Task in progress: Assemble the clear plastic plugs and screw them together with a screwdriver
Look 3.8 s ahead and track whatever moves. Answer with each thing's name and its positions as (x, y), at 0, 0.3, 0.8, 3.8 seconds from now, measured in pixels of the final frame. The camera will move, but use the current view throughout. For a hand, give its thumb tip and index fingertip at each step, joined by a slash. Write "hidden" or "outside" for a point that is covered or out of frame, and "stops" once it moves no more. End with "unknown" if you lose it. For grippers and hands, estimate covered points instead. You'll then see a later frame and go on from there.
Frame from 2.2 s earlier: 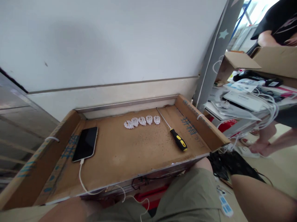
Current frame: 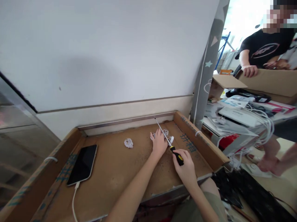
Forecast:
black and yellow screwdriver: (173, 149) (175, 154) (168, 164) (167, 166)
left hand: (165, 138)/(165, 132) (163, 140)/(166, 135) (136, 136)/(139, 131) (88, 155)/(81, 148)
right hand: (175, 156)/(174, 152) (178, 164)/(176, 159) (174, 173)/(170, 169) (173, 174)/(168, 168)

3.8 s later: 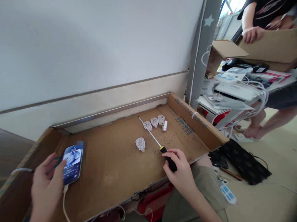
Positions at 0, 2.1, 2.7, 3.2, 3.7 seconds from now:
black and yellow screwdriver: (163, 150) (194, 130) (158, 107) (149, 117) (150, 117)
clear and white plastic plug: (141, 144) (154, 149) (154, 151) (155, 150) (155, 149)
left hand: (68, 159)/(57, 152) (155, 152)/(157, 143) (156, 149)/(157, 144) (159, 152)/(157, 145) (161, 150)/(157, 146)
right hand: (169, 162)/(164, 156) (229, 97)/(219, 94) (147, 78)/(167, 80) (186, 44)/(163, 85) (142, 66)/(146, 82)

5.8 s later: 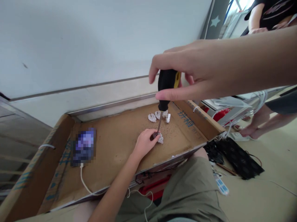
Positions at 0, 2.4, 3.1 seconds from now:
left hand: (159, 136)/(160, 133) (83, 149)/(69, 145) (76, 152)/(69, 144)

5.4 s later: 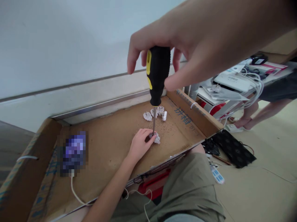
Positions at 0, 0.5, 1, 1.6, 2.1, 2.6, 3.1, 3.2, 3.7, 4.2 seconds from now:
black and yellow screwdriver: (156, 94) (156, 93) (152, 91) (167, 91) (166, 92) (169, 84) (174, 74) (176, 98) (169, 133) (170, 131)
clear and white plastic plug: (156, 138) (156, 138) (156, 137) (154, 138) (153, 136) (153, 137) (152, 138) (152, 138) (152, 138) (152, 131)
left hand: (155, 136)/(156, 134) (155, 136)/(155, 134) (155, 136)/(155, 133) (155, 136)/(155, 131) (157, 138)/(154, 130) (154, 135)/(152, 128) (140, 128)/(140, 123) (139, 127)/(138, 122) (136, 127)/(136, 121) (144, 144)/(141, 130)
right hand: (160, 79)/(142, 55) (156, 81)/(140, 69) (147, 67)/(134, 64) (175, 76)/(154, 68) (182, 66)/(167, 61) unknown

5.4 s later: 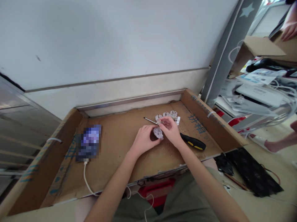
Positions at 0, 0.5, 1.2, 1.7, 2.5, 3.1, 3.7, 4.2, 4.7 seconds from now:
clear plastic plug cover: (161, 123) (157, 125) (157, 125) (155, 124) (153, 123) (153, 125) (159, 124) (157, 126) (157, 123)
left hand: (159, 139)/(158, 129) (156, 130)/(155, 125) (152, 129)/(152, 128) (153, 129)/(153, 126) (152, 127)/(150, 124) (150, 127)/(150, 127) (144, 127)/(145, 126) (147, 129)/(146, 126) (147, 128)/(147, 127)
right hand: (160, 123)/(159, 119) (160, 122)/(158, 120) (158, 124)/(157, 122) (158, 122)/(156, 119) (157, 124)/(154, 120) (154, 127)/(152, 123) (161, 123)/(161, 120) stops

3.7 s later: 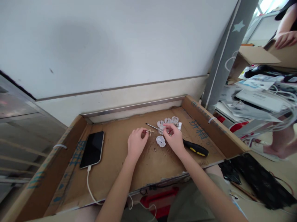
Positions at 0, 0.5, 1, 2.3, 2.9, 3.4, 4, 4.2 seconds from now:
clear plastic plug cover: (161, 129) (159, 132) (159, 129) (156, 133) (157, 134) (157, 134) (158, 130) (158, 130)
left hand: (147, 133)/(147, 132) (149, 135)/(148, 132) (150, 134)/(150, 133) (152, 133)/(156, 130) (153, 135)/(159, 131) (153, 134)/(156, 130) (148, 131)/(150, 125) (150, 133)/(149, 131)
right hand: (163, 129)/(163, 126) (161, 130)/(162, 126) (162, 129)/(162, 125) (159, 130)/(156, 129) (159, 130)/(156, 129) (159, 130)/(156, 129) (161, 129)/(157, 126) (162, 128)/(158, 126)

